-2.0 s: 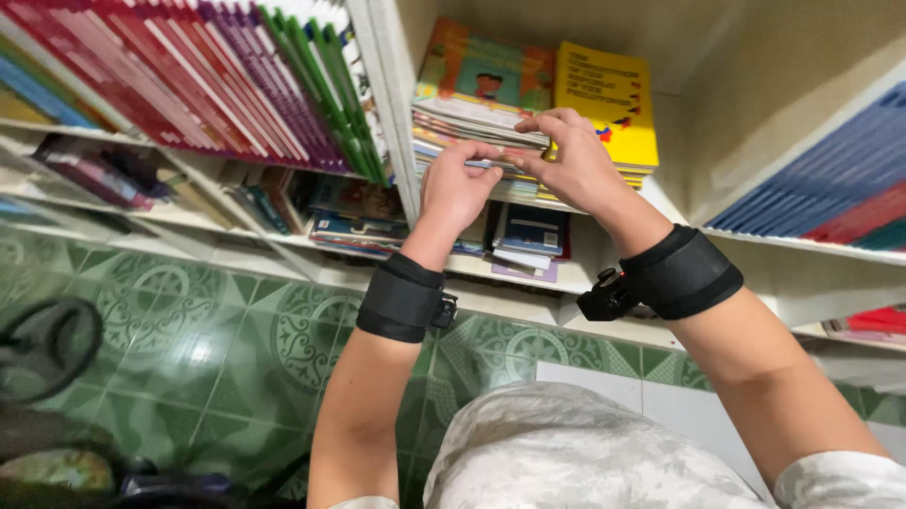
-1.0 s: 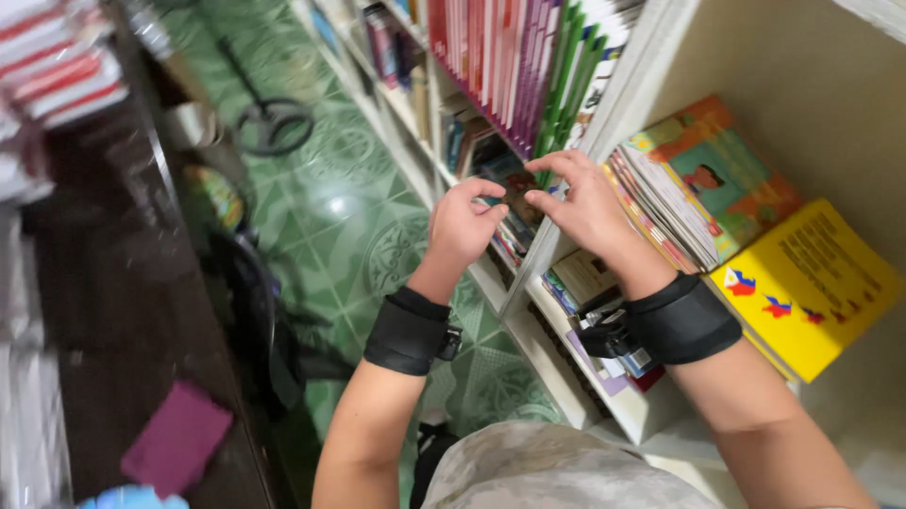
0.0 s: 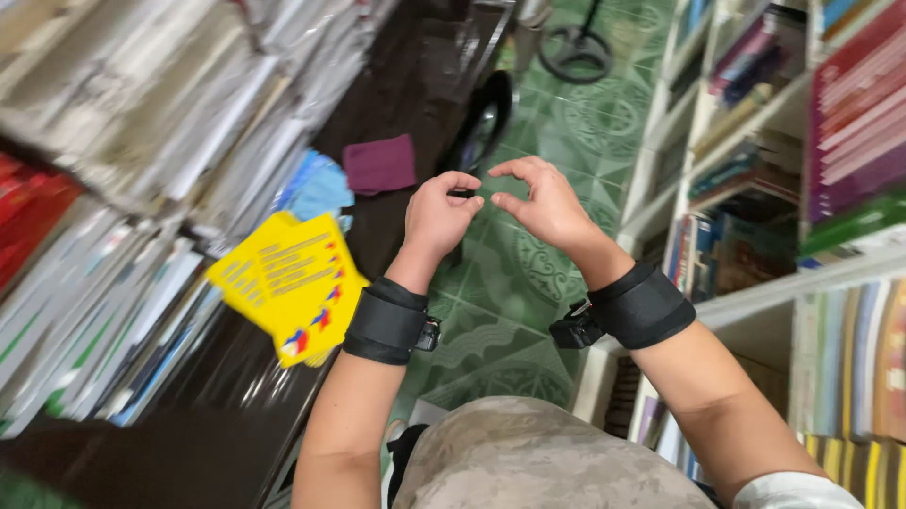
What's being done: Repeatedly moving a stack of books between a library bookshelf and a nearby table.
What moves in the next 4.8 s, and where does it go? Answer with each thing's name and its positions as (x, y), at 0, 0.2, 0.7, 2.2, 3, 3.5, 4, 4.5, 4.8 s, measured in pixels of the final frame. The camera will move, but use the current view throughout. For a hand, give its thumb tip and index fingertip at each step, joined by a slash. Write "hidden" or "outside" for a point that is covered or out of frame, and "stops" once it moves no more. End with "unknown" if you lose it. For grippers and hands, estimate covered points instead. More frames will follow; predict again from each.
yellow English Constitution books: (304, 287) (304, 287) (304, 287) (293, 295) (296, 298) (290, 257) (310, 261) (335, 203) (421, 162)
left hand: (479, 202)/(474, 184) (419, 226)/(411, 210) (307, 291)/(298, 279) (272, 330)/(236, 312) (266, 310)/(257, 301) (211, 303)/(204, 281) (253, 325)/(247, 302) (272, 278)/(267, 255) (349, 233)/(351, 209)
right hand: (495, 200)/(495, 173) (431, 227)/(426, 199) (321, 294)/(314, 271) (323, 314)/(329, 290) (327, 331)/(336, 294) (313, 272)/(308, 246) (341, 287)/(337, 255) (372, 253)/(371, 225) (451, 226)/(451, 202)

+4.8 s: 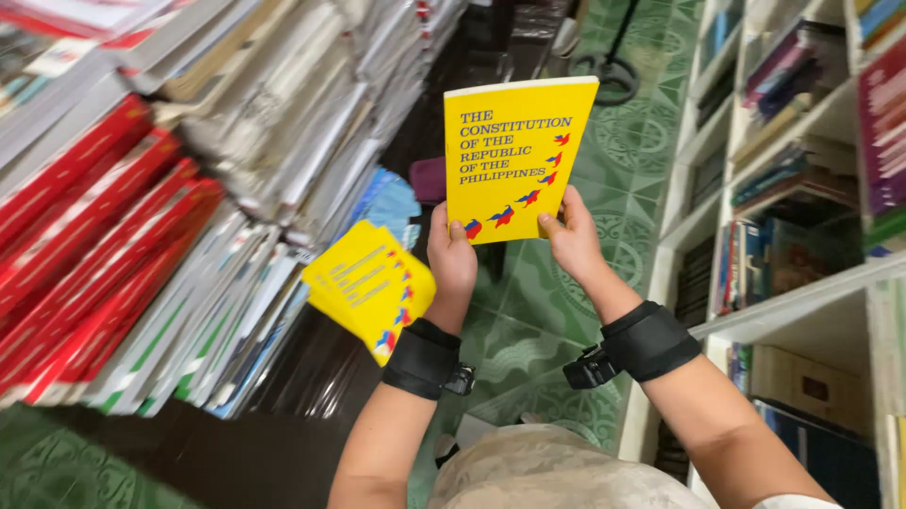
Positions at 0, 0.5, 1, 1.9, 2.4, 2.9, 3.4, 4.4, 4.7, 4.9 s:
yellow English Constitution books: (512, 160) (683, 132) (802, 140) outside outside outside outside outside stops
left hand: (457, 220)/(459, 199) (610, 177)/(614, 158) (722, 162)/(736, 147) (867, 195)/(889, 190) outside outside outside outside outside outside
right hand: (542, 214)/(541, 193) (695, 192)/(705, 167) (803, 202)/(821, 181) outside outside outside outside outside outside outside

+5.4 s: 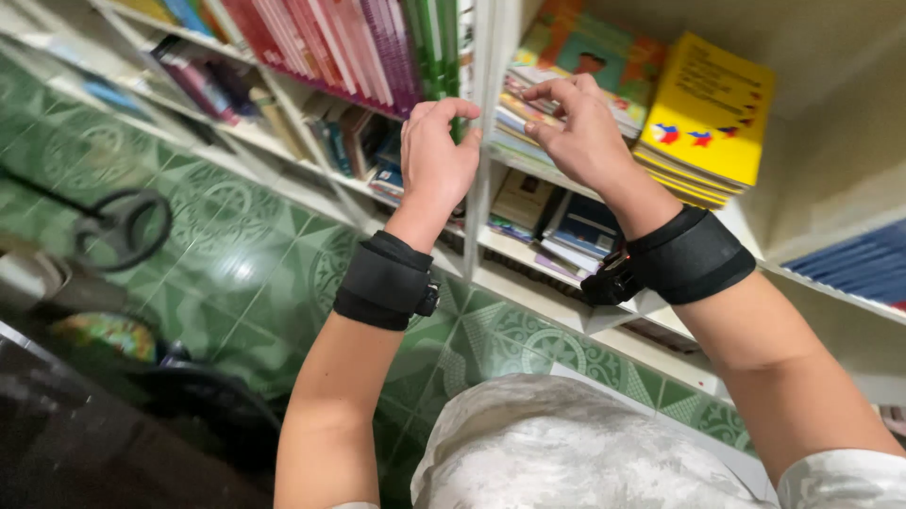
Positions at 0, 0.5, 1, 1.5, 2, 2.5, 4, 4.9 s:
left hand: (477, 135)/(471, 115) (382, 175)/(370, 156) (380, 221)/(364, 208) (366, 408)/(343, 407) outside outside outside outside
right hand: (527, 130)/(528, 97) (429, 168)/(421, 138) (416, 194)/(398, 172) (389, 355)/(360, 346) outside outside outside outside

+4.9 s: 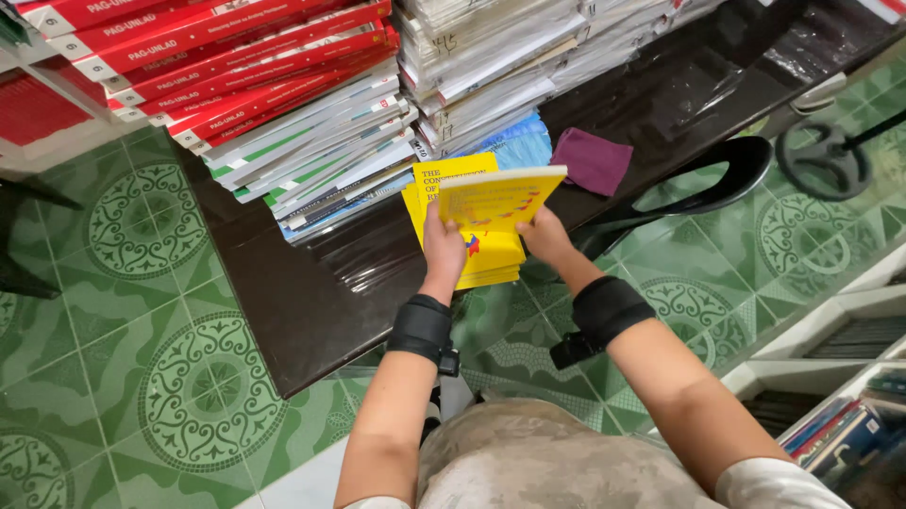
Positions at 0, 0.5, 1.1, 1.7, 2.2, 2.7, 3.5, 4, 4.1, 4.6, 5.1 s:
yellow Filipino Konstitusyon books: (495, 201) (513, 163) (665, 165) (848, 241) outside outside outside outside outside outside outside
left hand: (449, 222)/(444, 198) (472, 215)/(468, 194) (613, 214)/(622, 191) (775, 264)/(794, 245) (825, 317)/(867, 290) (840, 386)/(885, 373) outside outside outside outside outside
right hand: (517, 223)/(516, 203) (551, 217)/(550, 197) (697, 243)/(702, 230) (858, 333)/(868, 323) (901, 398)/outside (881, 489)/(903, 486) outside outside outside outside outside

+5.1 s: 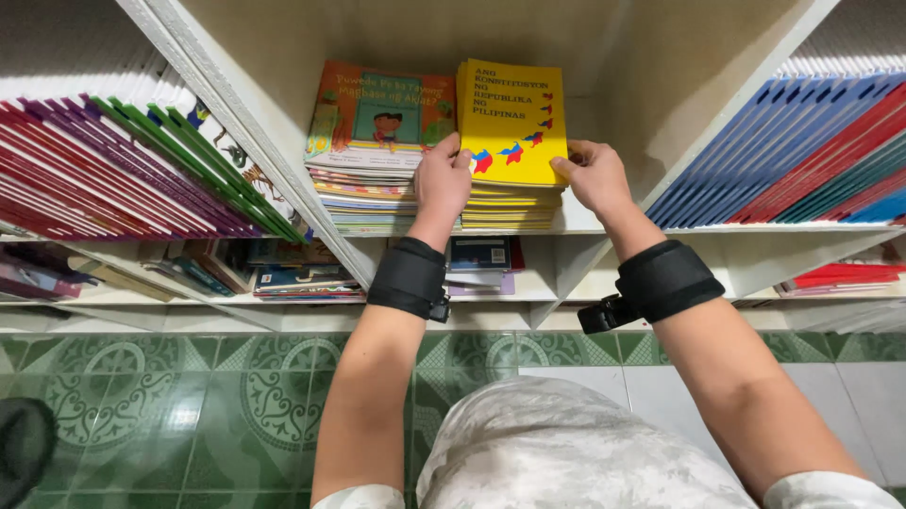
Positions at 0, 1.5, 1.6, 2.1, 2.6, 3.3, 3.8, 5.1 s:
left hand: (467, 151)/(460, 134) (485, 177)/(474, 149) (482, 178)/(472, 150) (454, 193)/(442, 170) (435, 236)/(417, 218) (426, 465)/(396, 466) outside outside
right hand: (555, 159)/(561, 145) (534, 159)/(538, 130) (523, 161)/(525, 134) (474, 184)/(465, 158) (449, 216)/(435, 200) (419, 431)/(396, 434) outside outside

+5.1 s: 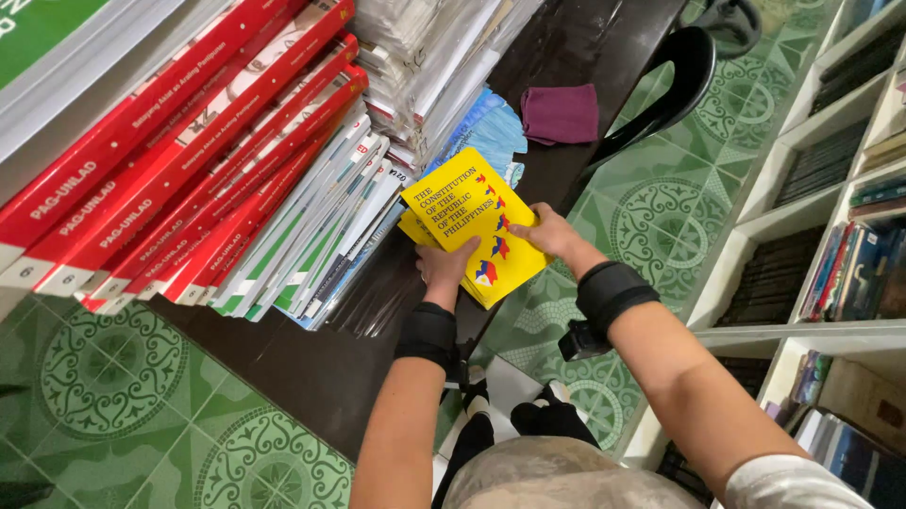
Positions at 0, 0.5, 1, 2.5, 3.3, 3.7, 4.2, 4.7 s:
yellow English Constitution books: (474, 223) (478, 227) (485, 239) (543, 152) (552, 146) (559, 104) (532, 129) (541, 144)
stack of yellow Konstitusyon books: (464, 240) (468, 239) (485, 246) (549, 163) stops
left hand: (478, 241)/(424, 243) (477, 244)/(431, 245) (477, 252)/(449, 241) (523, 183)/(512, 160) (530, 169)/(515, 153) (523, 142)/(516, 127) (500, 167)/(495, 146) (495, 171)/(487, 150)
right hand: (509, 228)/(530, 211) (511, 230)/(527, 226) (521, 247)/(510, 253) (567, 201)/(582, 158) (575, 196)/(590, 151) (585, 125)/(591, 96) (560, 163)/(560, 132) (561, 174)/(562, 150)

